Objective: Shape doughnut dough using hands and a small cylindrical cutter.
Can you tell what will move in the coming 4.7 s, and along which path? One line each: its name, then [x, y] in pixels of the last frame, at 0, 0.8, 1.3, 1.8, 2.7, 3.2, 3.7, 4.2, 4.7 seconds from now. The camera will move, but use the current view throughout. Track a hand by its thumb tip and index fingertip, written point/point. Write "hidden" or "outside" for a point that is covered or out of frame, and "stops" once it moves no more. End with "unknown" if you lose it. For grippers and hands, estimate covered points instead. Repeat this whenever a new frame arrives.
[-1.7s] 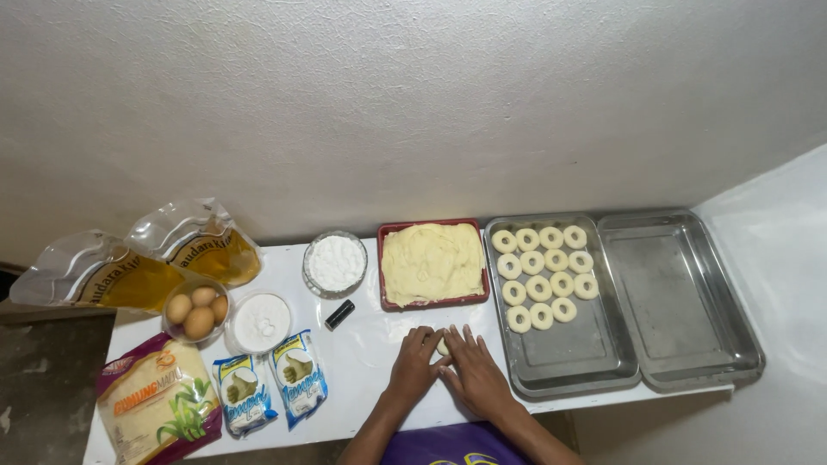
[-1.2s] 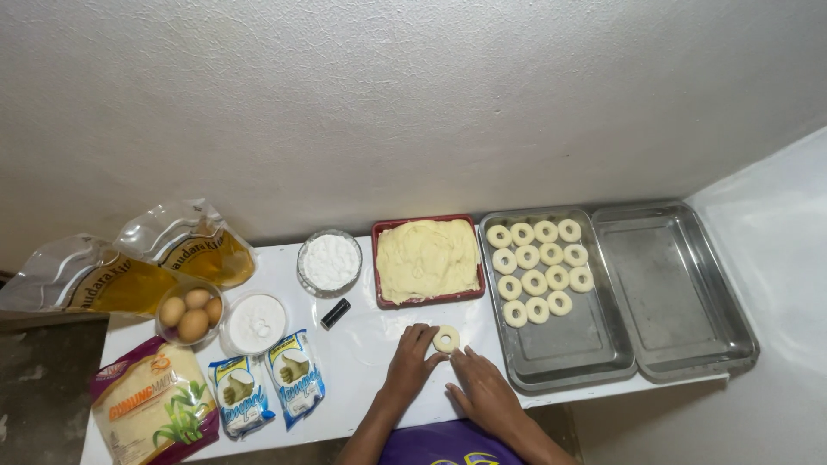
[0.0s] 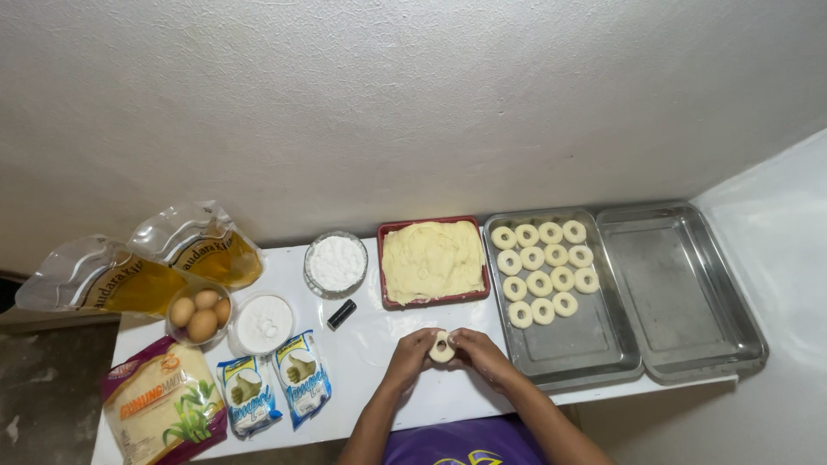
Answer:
raw dough ring: [442, 346] [434, 352] [452, 362] [451, 366] [423, 362] [452, 366] [446, 353] [425, 342] [431, 337]
left hand: [431, 329]/[444, 334] [428, 337]/[433, 336] [455, 376]/[454, 347] [383, 324]/[388, 313] [365, 329]/[370, 319] stops
right hand: [453, 335]/[444, 342] [477, 364]/[471, 354] [483, 352]/[480, 342] [452, 389]/[455, 371] [427, 391]/[427, 365] [457, 386]/[454, 370] [450, 374]/[450, 358] [426, 363]/[428, 342] [441, 331]/[445, 330]

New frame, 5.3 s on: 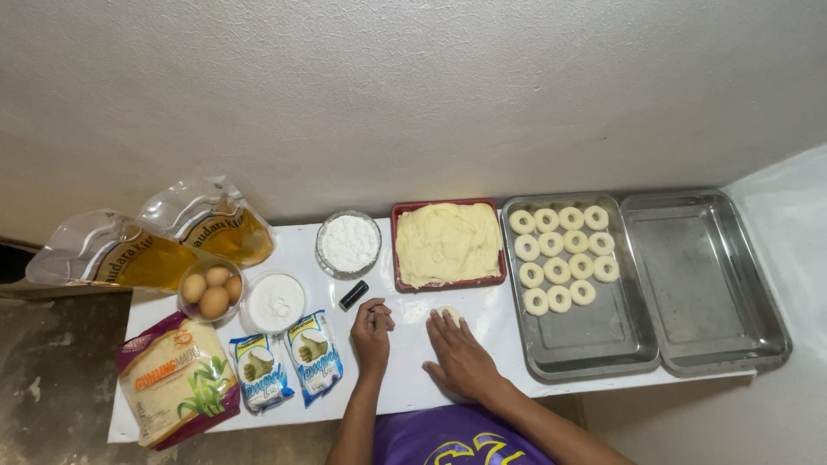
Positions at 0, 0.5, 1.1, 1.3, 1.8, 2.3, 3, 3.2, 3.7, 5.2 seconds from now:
raw dough ring: [446, 319] [447, 320] [447, 325] [449, 325] [480, 327] [513, 312] [514, 305] [503, 306] [508, 307] [452, 321]
left hand: [381, 311]/[385, 302] [382, 311]/[386, 303] [383, 312]/[387, 305] [384, 314]/[389, 306] [483, 325]/[480, 315] [516, 307]/[512, 300] [515, 323]/[514, 305] [504, 323]/[501, 307] [507, 323]/[505, 306] [406, 317]/[410, 306]
right hand: [426, 365]/[433, 319] [446, 375]/[444, 341] [445, 332]/[446, 317] [461, 315]/[453, 317] [495, 325]/[482, 321] [579, 317]/[565, 310] [569, 315]/[555, 311] [568, 315]/[554, 312] [564, 315]/[551, 312] [466, 320]/[468, 309]

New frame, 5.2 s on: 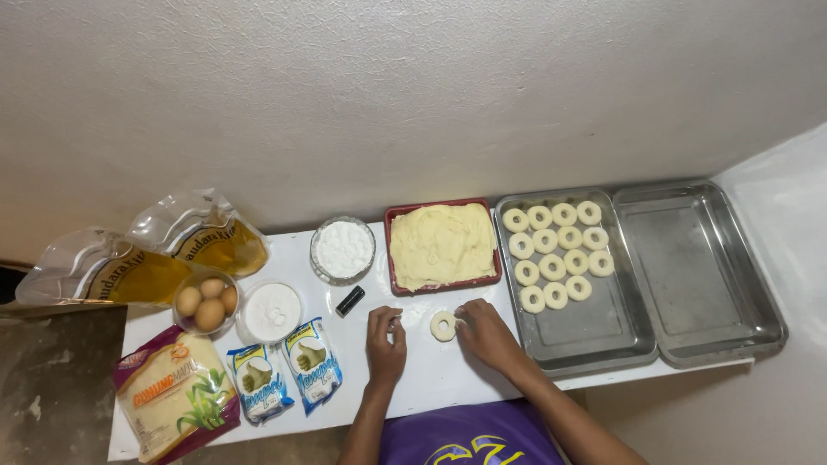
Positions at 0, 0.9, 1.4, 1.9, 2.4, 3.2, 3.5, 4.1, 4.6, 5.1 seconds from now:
raw dough ring: [443, 325] [438, 327] [439, 330] [439, 329] [441, 331] [498, 316] [560, 303] [595, 296] [587, 295] [587, 295]
left hand: [398, 323]/[401, 312] [424, 335]/[428, 319] [447, 351]/[434, 315] [445, 350]/[437, 314] [438, 343]/[437, 316] [458, 315]/[468, 314] [494, 320]/[494, 312] [505, 317]/[500, 303] [499, 318]/[492, 300] [501, 317]/[493, 299]
right hand: [457, 324]/[460, 313] [449, 362]/[444, 330] [461, 337]/[457, 324] [447, 346]/[442, 328] [441, 348]/[445, 333] [534, 301]/[515, 304] [602, 297]/[582, 294] [631, 291]/[620, 287] [633, 297]/[617, 289] [635, 310]/[627, 300]

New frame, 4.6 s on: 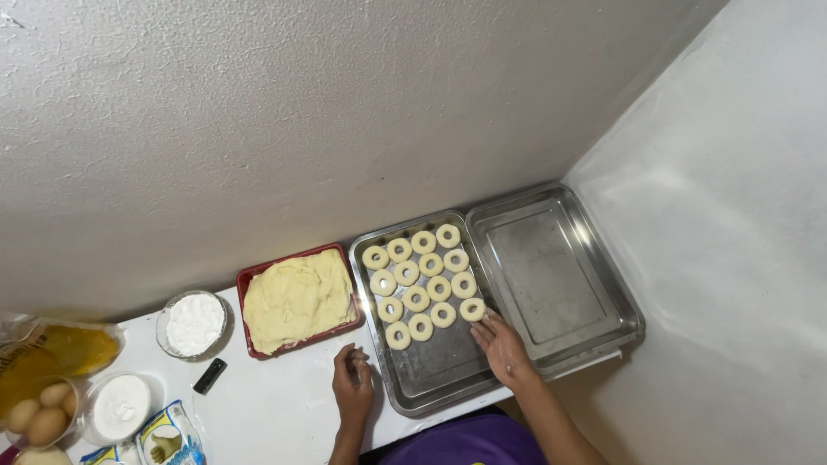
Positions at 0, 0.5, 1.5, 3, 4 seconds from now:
left hand: [361, 362]/[353, 345] [363, 361]/[353, 345] [349, 359]/[354, 370] [320, 374]/[329, 387] [216, 400]/[197, 384]
right hand: [489, 317]/[480, 308] [487, 331]/[489, 318] [419, 390]/[417, 390] [400, 354]/[402, 333] [370, 392]/[379, 386]

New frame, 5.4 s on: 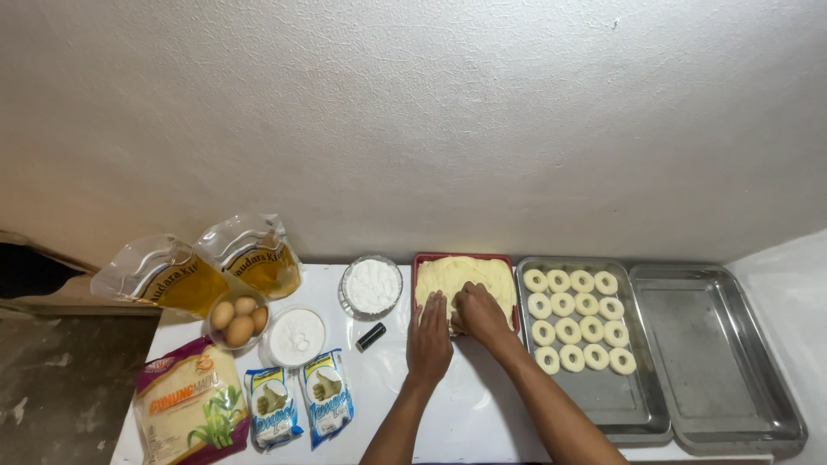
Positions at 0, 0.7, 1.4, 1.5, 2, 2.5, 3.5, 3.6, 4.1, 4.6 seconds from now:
left hand: [438, 325]/[443, 297] [441, 326]/[446, 297] [472, 309]/[474, 282] [472, 311]/[474, 283] [474, 307]/[474, 282] [470, 308]/[474, 282] stops
right hand: [457, 312]/[459, 305] [486, 309]/[484, 304] [476, 320]/[478, 299] [477, 318]/[477, 303] [486, 324]/[490, 317] [482, 319]/[478, 304] [482, 325]/[477, 304] [483, 323]/[477, 308] [489, 325]/[493, 318] [484, 325]/[478, 311]

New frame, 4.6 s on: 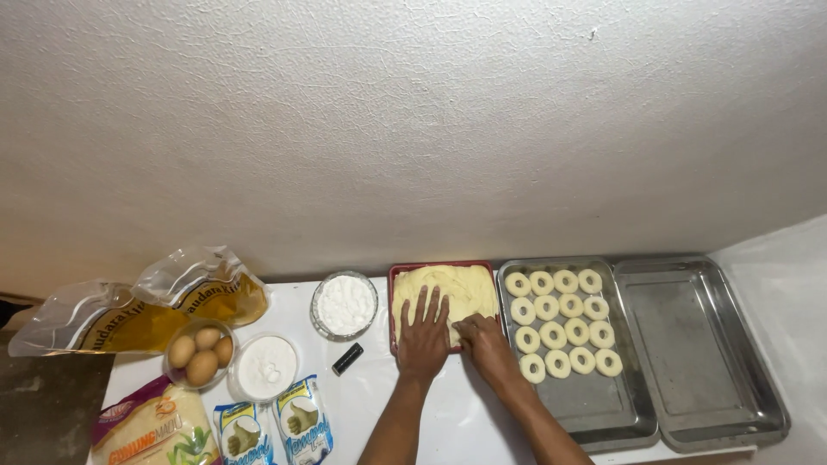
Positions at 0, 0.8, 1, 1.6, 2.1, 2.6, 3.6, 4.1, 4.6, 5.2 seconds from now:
elongated piece of dough: hidden hidden hidden [470, 347] [474, 360] [470, 360] [469, 365] [475, 377] [486, 391] [484, 356]
left hand: [446, 325]/[446, 296] [444, 324]/[444, 295] [443, 325]/[443, 295] [446, 323]/[445, 294] [445, 322]/[445, 293] [444, 323]/[444, 292] [448, 328]/[444, 294] [443, 324]/[444, 295] [447, 326]/[447, 295] [449, 330]/[453, 319]
right hand: [463, 340]/[456, 324] [467, 342]/[486, 332] [451, 348]/[472, 334] [468, 339]/[470, 348] [467, 330]/[464, 363] [463, 346]/[464, 364] [457, 338]/[464, 361] [466, 355]/[466, 362] [478, 365]/[475, 378] [512, 338]/[489, 341]

